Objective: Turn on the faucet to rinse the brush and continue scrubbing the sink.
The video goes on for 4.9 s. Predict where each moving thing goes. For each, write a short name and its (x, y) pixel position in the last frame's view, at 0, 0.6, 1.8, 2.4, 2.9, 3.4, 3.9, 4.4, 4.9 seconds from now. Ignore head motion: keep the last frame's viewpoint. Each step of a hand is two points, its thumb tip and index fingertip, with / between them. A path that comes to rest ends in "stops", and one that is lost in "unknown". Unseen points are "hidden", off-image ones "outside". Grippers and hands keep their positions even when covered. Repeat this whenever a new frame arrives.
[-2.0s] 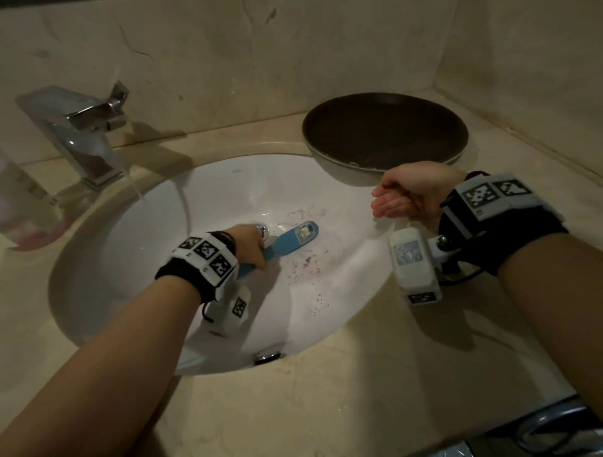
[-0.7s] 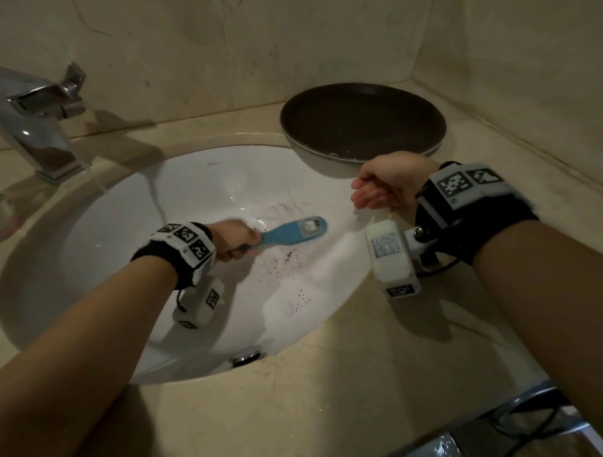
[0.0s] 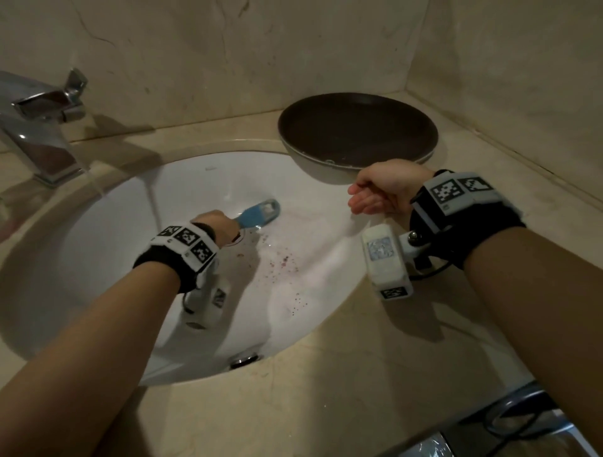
blue scrub brush: (250, 219) (282, 257) (269, 262) (252, 268) (247, 296) (240, 259) (138, 218) (51, 194) (69, 186)
left hand: (243, 230)/(229, 241) (256, 249)/(249, 257) (243, 261)/(238, 268) (223, 274)/(211, 280) (216, 307)/(196, 301) (212, 258)/(205, 269) (104, 221)/(91, 247) (12, 213)/outside (35, 200)/(28, 210)
right hand: (360, 182)/(352, 194) (359, 181)/(353, 195) (357, 184)/(352, 198) (356, 188)/(351, 199) (359, 184)/(353, 198) (355, 179)/(346, 189) (352, 206)/(342, 212) (355, 213)/(349, 226) (356, 214)/(347, 227)

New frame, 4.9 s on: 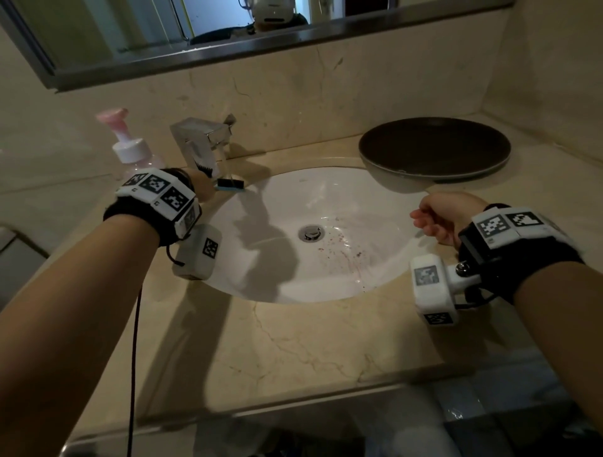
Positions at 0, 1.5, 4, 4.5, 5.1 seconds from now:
blue scrub brush: (223, 185) (347, 244) (234, 192) (271, 208) (313, 226)
left hand: (207, 191)/(201, 199) (324, 244)/(323, 255) (215, 198)/(208, 201) unknown

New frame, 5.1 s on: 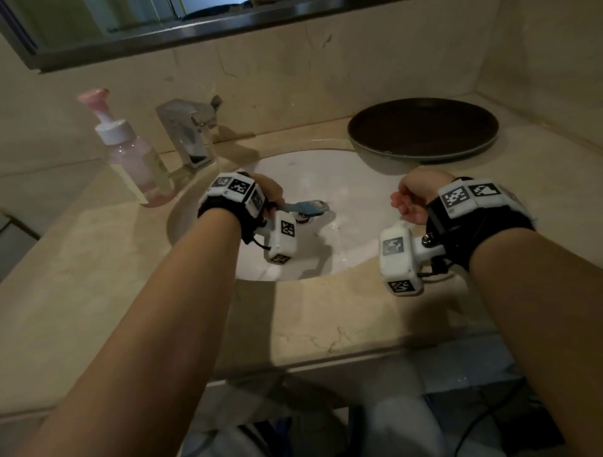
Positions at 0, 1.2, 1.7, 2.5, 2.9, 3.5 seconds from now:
blue scrub brush: (300, 208) (322, 208) (320, 213) (317, 222) (318, 238) (321, 242)
left hand: (276, 200)/(277, 209) (304, 229)/(300, 232) unknown

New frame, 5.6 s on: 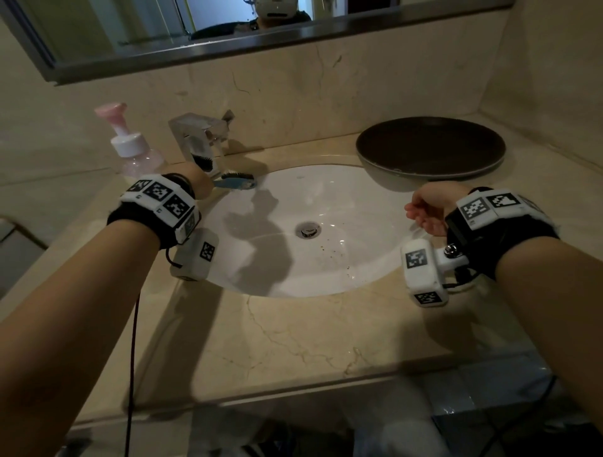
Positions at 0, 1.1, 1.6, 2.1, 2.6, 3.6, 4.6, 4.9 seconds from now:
blue scrub brush: (228, 183) (316, 228) (327, 263) (319, 276) (324, 238) (306, 233) (309, 246) (298, 233)
left hand: (204, 186)/(192, 190) (286, 222)/(286, 236) (294, 255)/(291, 266) (286, 259)/(286, 269) (291, 234)/(289, 240) (274, 238)/(275, 238) (282, 242)/(282, 244) (269, 233)/(268, 237)
right hand: (414, 203)/(409, 207) (425, 196)/(417, 200) stops

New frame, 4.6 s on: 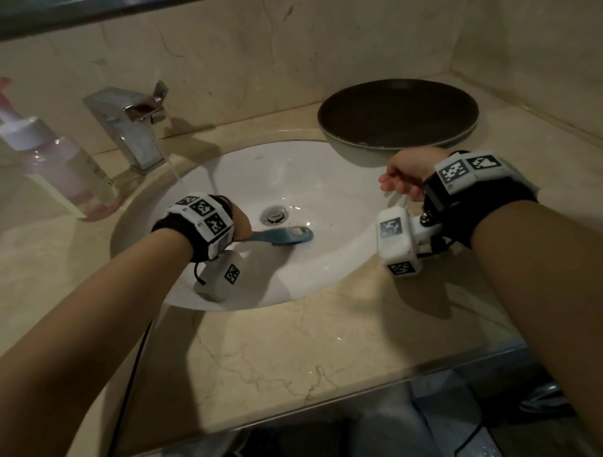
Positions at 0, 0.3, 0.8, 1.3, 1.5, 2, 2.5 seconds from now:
blue scrub brush: (273, 236) (261, 221) (259, 222) (328, 225) (298, 222) (259, 197) (185, 190)
left hand: (243, 234)/(243, 237) (229, 224)/(227, 229) (218, 236)/(223, 224) (292, 217)/(288, 216) (265, 223)/(265, 214) (229, 203)/(224, 211) (161, 189)/(160, 203)

